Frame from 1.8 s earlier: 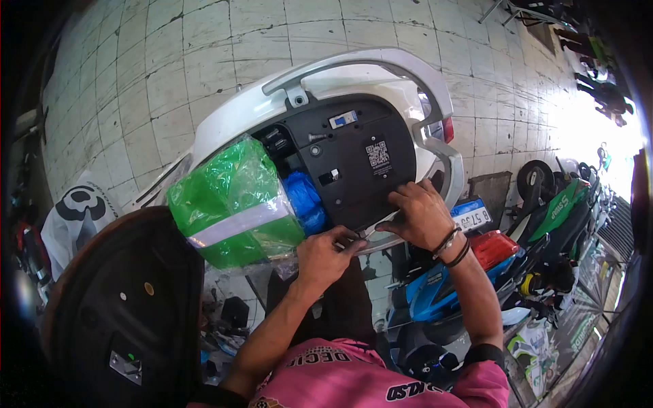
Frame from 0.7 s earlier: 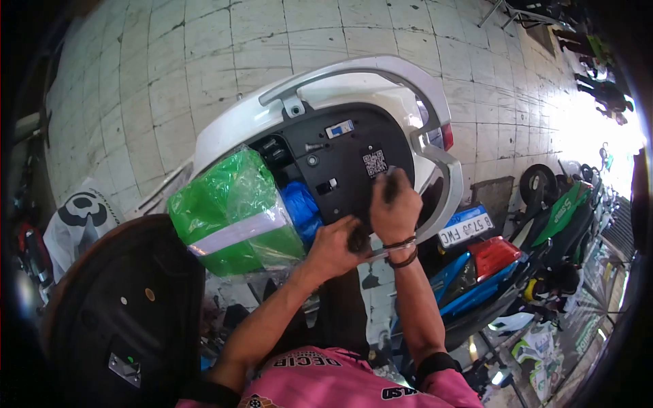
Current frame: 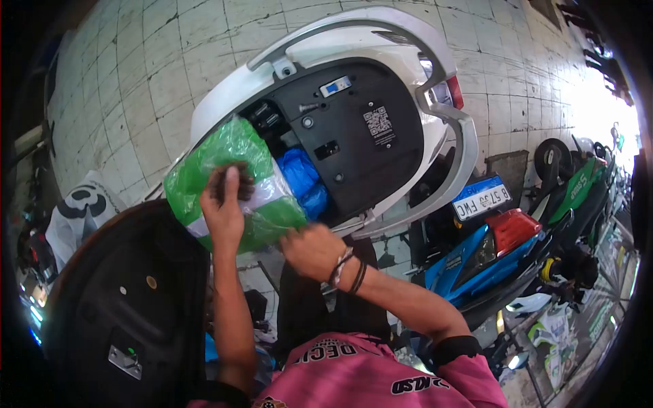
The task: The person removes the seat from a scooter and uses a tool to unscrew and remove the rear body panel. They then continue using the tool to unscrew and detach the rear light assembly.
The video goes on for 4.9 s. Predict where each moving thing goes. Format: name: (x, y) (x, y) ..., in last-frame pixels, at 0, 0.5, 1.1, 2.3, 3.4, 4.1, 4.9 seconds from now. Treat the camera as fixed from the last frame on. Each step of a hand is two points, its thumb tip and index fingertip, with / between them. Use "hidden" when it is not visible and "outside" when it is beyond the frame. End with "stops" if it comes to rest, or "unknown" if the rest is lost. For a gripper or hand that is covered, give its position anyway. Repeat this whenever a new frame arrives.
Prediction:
metal L-shaped hex key: (367, 205) (348, 243) (368, 237) (382, 219) (402, 189) (399, 194) (383, 189)
left hand: (235, 166)/(240, 162) (330, 230)/(326, 219) (321, 214)/(321, 211) (362, 223)/(363, 202) (415, 169)/(414, 158) (428, 176)/(423, 160) (430, 171)/(432, 159)
right hand: (293, 250)/(293, 244) (337, 253)/(356, 257) (360, 255)/(369, 241) (398, 204)/(399, 187) (371, 223)/(375, 220) (369, 218)/(374, 219) (373, 216)/(372, 221)

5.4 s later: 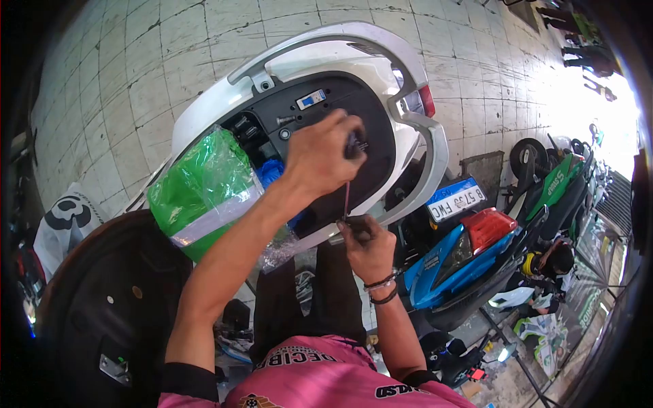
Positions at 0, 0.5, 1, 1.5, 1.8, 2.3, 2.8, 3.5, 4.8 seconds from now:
metal L-shaped hex key: (347, 192) (297, 230) (344, 242) (342, 234) (355, 260) (373, 244) (371, 247) (348, 238) (357, 254)
left hand: (356, 154)/(358, 132) (268, 225)/(262, 205) (251, 230)/(229, 204) (257, 230)/(239, 207) (260, 248)/(251, 234) (344, 229)/(360, 225) (355, 228)/(364, 223) (344, 212)/(354, 215) (347, 223)/(351, 227)
right hand: (343, 225)/(351, 220) (325, 239)/(327, 226) (336, 285)/(332, 277) (342, 236)/(350, 232) (366, 241)/(371, 237) (395, 260)/(400, 255) (396, 268)/(399, 266) (368, 284)/(370, 267) (360, 279)/(365, 274)

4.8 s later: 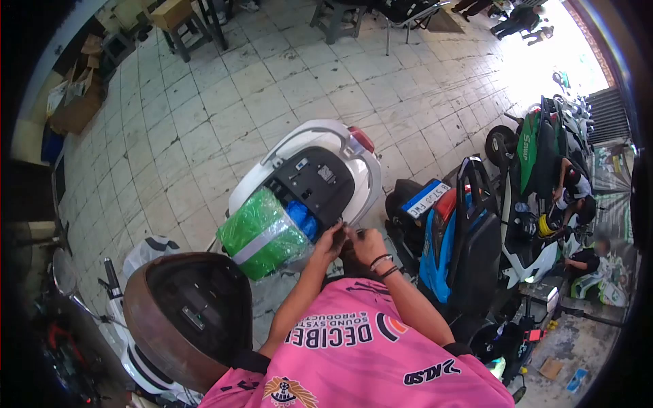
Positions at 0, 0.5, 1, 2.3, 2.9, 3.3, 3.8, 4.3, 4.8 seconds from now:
right hand: (345, 229)/(353, 235) (341, 234)/(348, 224) (356, 229)/(352, 221) (347, 241)/(350, 239) (345, 226)/(348, 234) (346, 240)/(346, 232) (351, 230)/(348, 220) (348, 239)/(344, 228) (337, 231)/(349, 230)

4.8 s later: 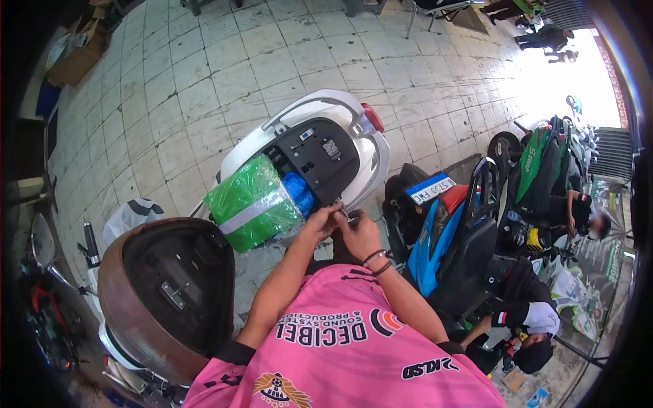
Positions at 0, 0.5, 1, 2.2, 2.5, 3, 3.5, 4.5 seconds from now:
right hand: (338, 215)/(350, 214) (355, 220)/(356, 221) (345, 211)/(350, 203) (350, 219)/(356, 224) (347, 214)/(352, 207) (348, 225)/(355, 212) (358, 210)/(348, 196) (358, 224)/(357, 217)

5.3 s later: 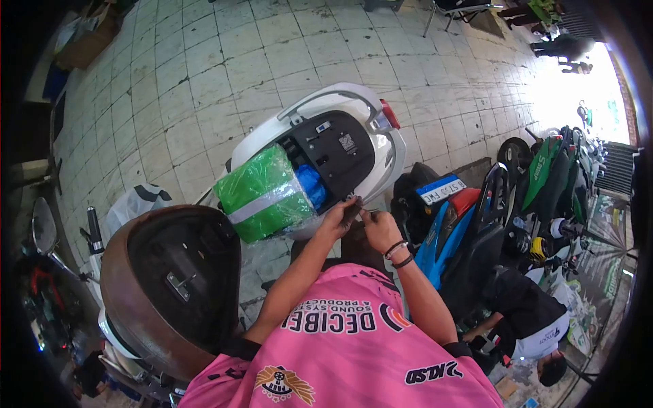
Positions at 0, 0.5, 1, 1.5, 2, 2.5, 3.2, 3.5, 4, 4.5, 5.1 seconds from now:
right hand: (362, 209)/(368, 217) (360, 225)/(358, 212) (353, 224)/(365, 215) (365, 215)/(377, 210) (361, 213)/(364, 207) (354, 219)/(365, 224) (359, 219)/(367, 209) (359, 218)/(359, 209) (361, 225)/(359, 202) (365, 214)/(373, 215) (363, 225)/(362, 207)

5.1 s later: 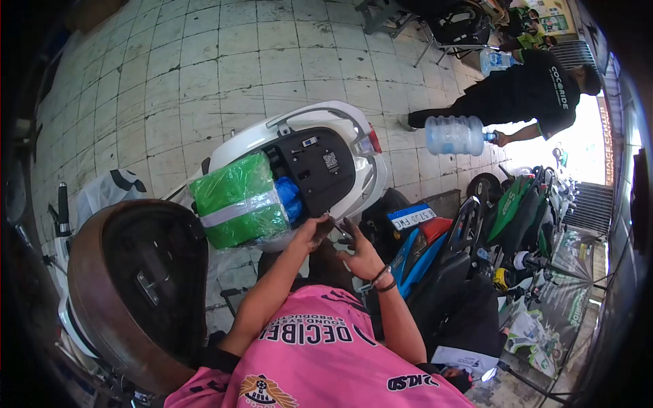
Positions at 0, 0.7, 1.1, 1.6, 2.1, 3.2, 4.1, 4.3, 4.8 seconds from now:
metal L-shaped hex key: (340, 227) (334, 225) (334, 233) (336, 229) (338, 238) (380, 154) (372, 155) stops
left hand: (326, 212)/(330, 212) (322, 222)/(333, 221) (329, 208)/(332, 219) (327, 210)/(334, 218) (324, 205)/(330, 210) (336, 162)/(325, 163) (363, 148)/(351, 131) (364, 148)/(357, 133) (364, 144)/(357, 134)
right hand: (340, 244)/(341, 226) (339, 223)/(332, 215) (337, 220)/(331, 219) (339, 218)/(335, 217) (340, 228)/(334, 237) (385, 158)/(381, 161) (378, 155)/(374, 160) stops

